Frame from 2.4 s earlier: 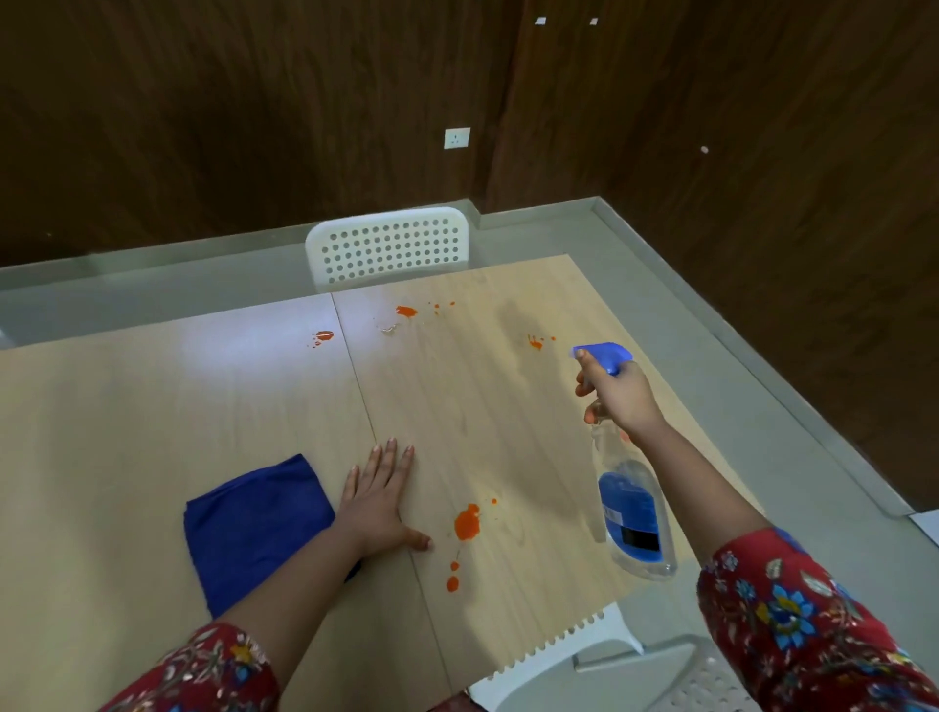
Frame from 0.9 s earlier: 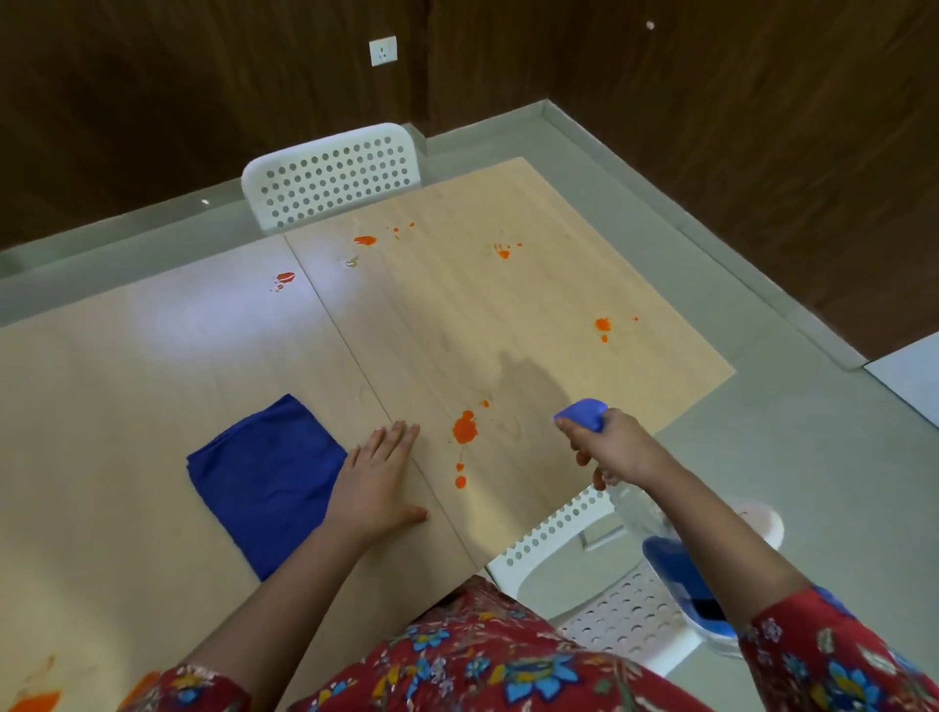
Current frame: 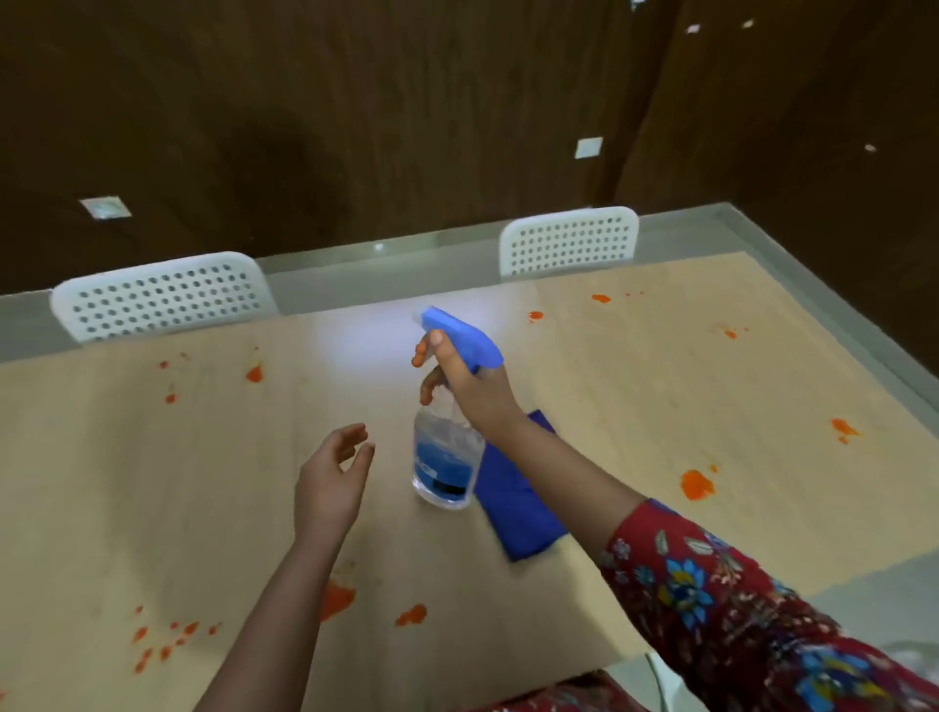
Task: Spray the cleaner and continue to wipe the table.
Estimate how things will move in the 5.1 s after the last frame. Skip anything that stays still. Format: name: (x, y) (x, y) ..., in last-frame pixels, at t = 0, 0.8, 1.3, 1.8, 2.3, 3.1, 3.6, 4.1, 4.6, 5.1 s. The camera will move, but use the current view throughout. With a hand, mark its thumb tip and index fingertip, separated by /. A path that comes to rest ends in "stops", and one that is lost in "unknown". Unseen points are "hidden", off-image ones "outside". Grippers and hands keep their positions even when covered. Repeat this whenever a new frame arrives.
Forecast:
clear spray bottle with blue nozzle: (450, 415) (407, 411) stops
blue cloth: (516, 496) (517, 473) (681, 439) (698, 497) (662, 511) (750, 476) (810, 463) (845, 435) (853, 435) (906, 477)
left hand: (368, 442)/(365, 427) (504, 515)/(511, 509) (551, 429)/(543, 408) (591, 489)/(573, 435) (600, 488)/(574, 436) (601, 485)/(573, 435) (631, 463)/(617, 407) (670, 430)/(659, 376) (689, 423)/(671, 370) (703, 415)/(674, 368)
right hand: (429, 334)/(417, 350) (536, 537)/(532, 468) (706, 423)/(693, 419) (661, 468)/(674, 434) (641, 493)/(641, 456) (725, 448)/(731, 430) (783, 433)/(800, 414) (825, 403)/(850, 392) (829, 404)/(852, 390) (889, 439)/(921, 436)

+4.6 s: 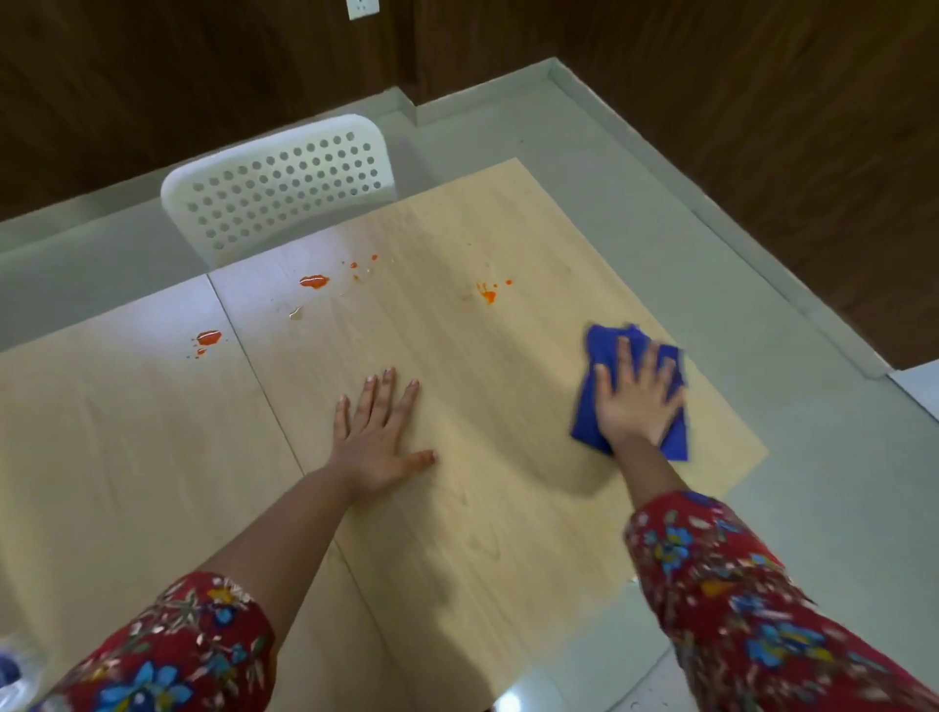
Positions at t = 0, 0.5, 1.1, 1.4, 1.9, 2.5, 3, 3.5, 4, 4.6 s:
blue cloth: (632, 392) (682, 427) (650, 360) (600, 382) (502, 357) (540, 391) (483, 427) (376, 397) (344, 345) (323, 280)
left hand: (436, 450)/(412, 378) (438, 451)/(411, 377) (424, 430)/(409, 379) (365, 416)/(352, 374) (358, 413)/(348, 372) (342, 408)/(333, 369) (209, 387)/(187, 351) (217, 386)/(185, 347) (214, 383)/(175, 347) (182, 384)/(146, 348)
right hand: (600, 370)/(626, 343) (660, 398)/(692, 382) (630, 335)/(664, 325) (568, 366)/(583, 336) (473, 353)/(468, 322) (505, 381)/(516, 345) (446, 426)/(443, 386) (342, 405)/(330, 368) (310, 344)/(306, 308) (285, 276)/(287, 244)

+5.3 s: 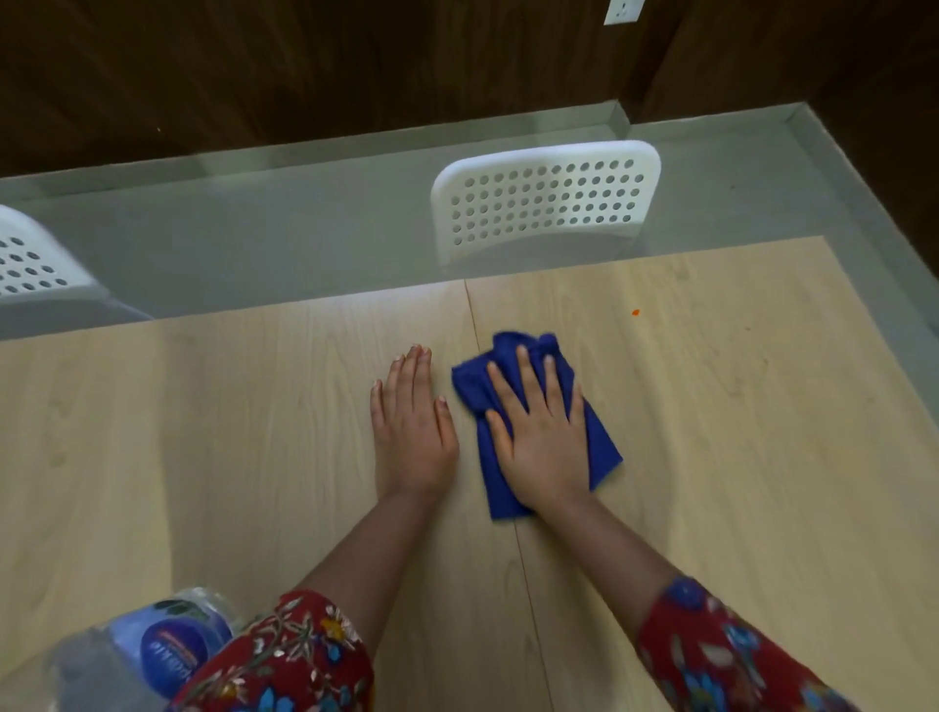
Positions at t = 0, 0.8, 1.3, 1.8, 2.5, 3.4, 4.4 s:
blue cloth: (534, 426) (727, 298) (729, 297) (833, 343) (880, 401) (812, 313) (705, 303)
left hand: (435, 400)/(420, 351) (616, 328)/(607, 279) (639, 337)/(640, 295) (645, 340)/(645, 299) (644, 339)/(642, 296) (643, 337)/(646, 293) (634, 340)/(641, 299)
right hand: (494, 410)/(502, 360) (695, 281)/(708, 251) (706, 271)/(714, 245) (812, 315)/(835, 294) (858, 365)/(886, 347) (794, 284)/(810, 263) (686, 282)/(682, 252)

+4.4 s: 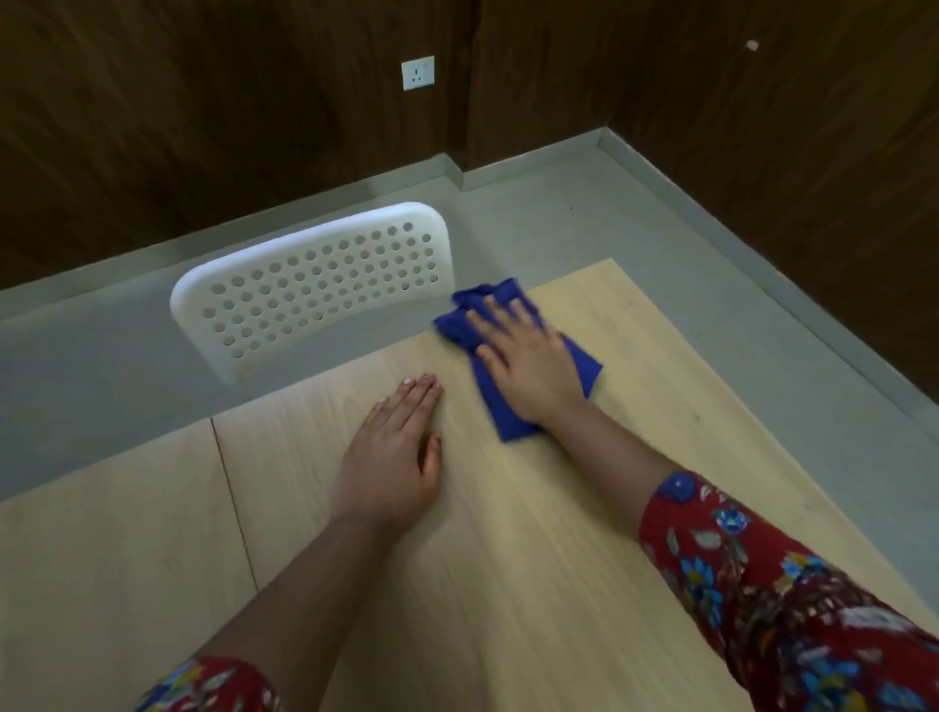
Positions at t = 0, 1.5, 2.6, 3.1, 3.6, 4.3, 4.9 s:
blue cloth: (516, 358) outside (616, 489) outside outside outside (520, 574)
left hand: (436, 434)/(437, 379) (440, 655)/(448, 563) (409, 612)/(402, 531) (385, 693)/(391, 605) outside/(362, 710) outside/(263, 672) outside/(192, 649)
right hand: (487, 343)/(480, 309) outside (574, 474)/(574, 427) (686, 675)/(704, 609) outside/(711, 680) outside (465, 546)/(496, 486)

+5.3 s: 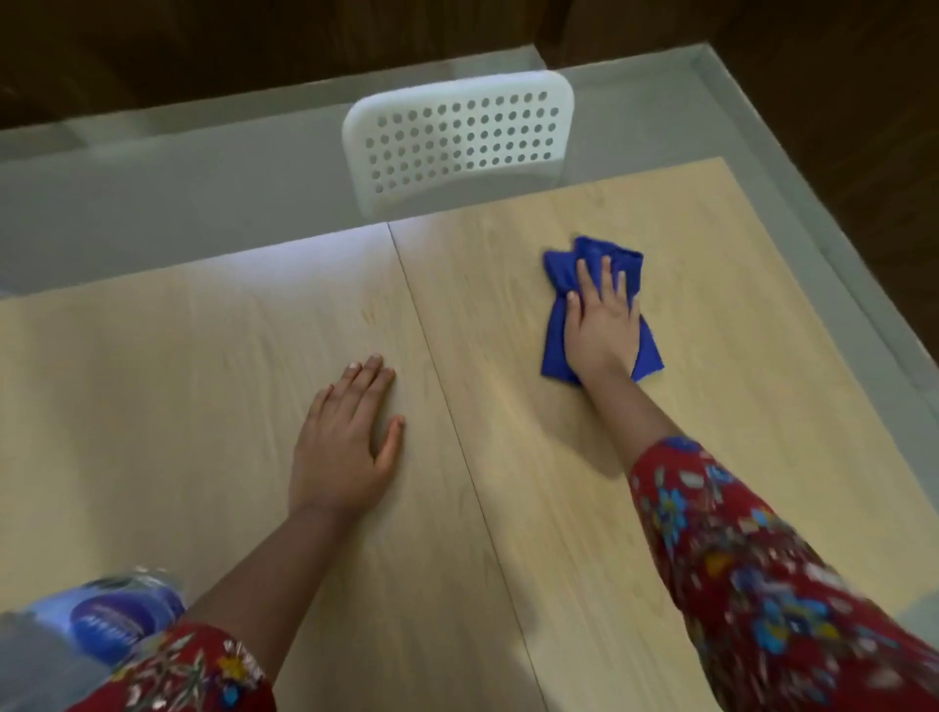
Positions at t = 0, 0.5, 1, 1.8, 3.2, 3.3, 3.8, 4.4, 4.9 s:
clear spray bottle with blue nozzle: (51, 646) (51, 646) (51, 646) (51, 646) (222, 506) (215, 492) (49, 559) outside outside
blue cloth: (600, 311) (542, 406) (624, 580) (589, 512) stops
left hand: (396, 416)/(384, 368) (393, 417)/(383, 368) (389, 445)/(401, 408) (322, 672)/(322, 615) (260, 358)/(260, 402) (229, 333)/(238, 375) outside/(20, 410) outside outside
right hand: (573, 297)/(585, 266) (506, 402)/(506, 358) (586, 586)/(591, 528) (530, 521)/(556, 466) (341, 568)/(389, 446) (344, 570)/(389, 447) (345, 569)/(390, 448) (342, 567)/(389, 451) (342, 554)/(386, 450)

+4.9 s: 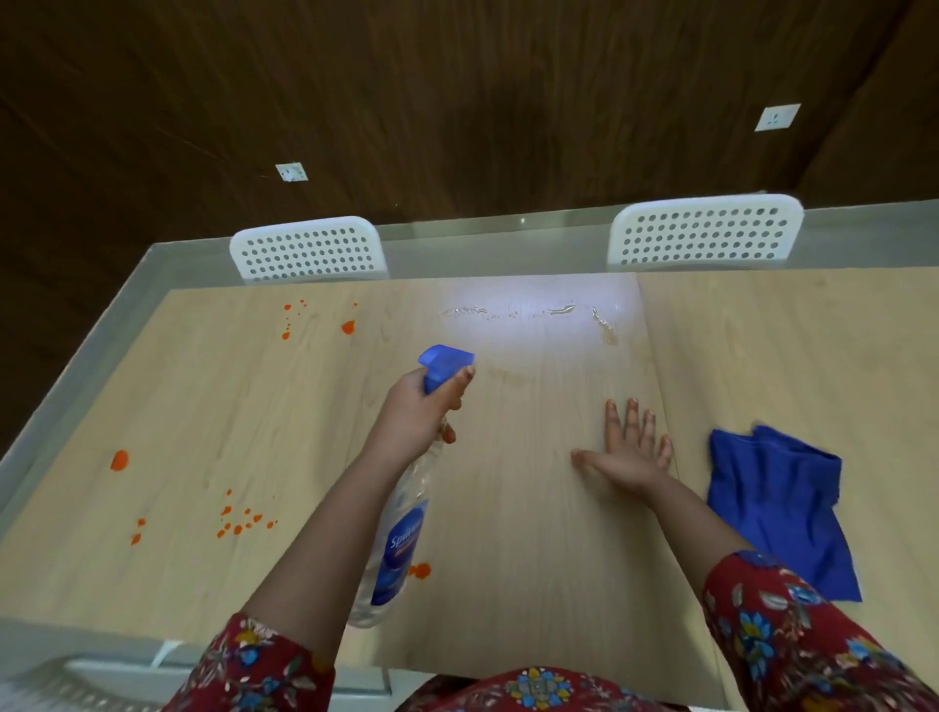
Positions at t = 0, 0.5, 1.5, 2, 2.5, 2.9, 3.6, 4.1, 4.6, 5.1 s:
clear spray bottle with blue nozzle: (411, 492) (444, 568) (256, 692) (393, 662) (302, 569) (233, 423) (230, 383) stops
blue cloth: (782, 506) (782, 506) (782, 506) (782, 506) (782, 506) (782, 506) (782, 506) (781, 501) (607, 467) (609, 503)
left hand: (466, 366)/(457, 395) (526, 450)/(514, 476) (319, 530)/(306, 571) (475, 543)/(459, 566) (344, 439)/(339, 460) (184, 328)/(178, 345) (419, 426)/(382, 393) (543, 480)/(549, 472) (593, 433)/(587, 357) (559, 468)/(564, 448)
right hand: (570, 451)/(611, 401) (614, 498)/(636, 461) (592, 520)/(603, 481) (596, 512)/(607, 476) (514, 484)/(518, 453) (436, 455)/(435, 436) (525, 463)/(519, 450) (738, 526)/(740, 505) (666, 439)/(656, 434) (629, 440)/(605, 438)

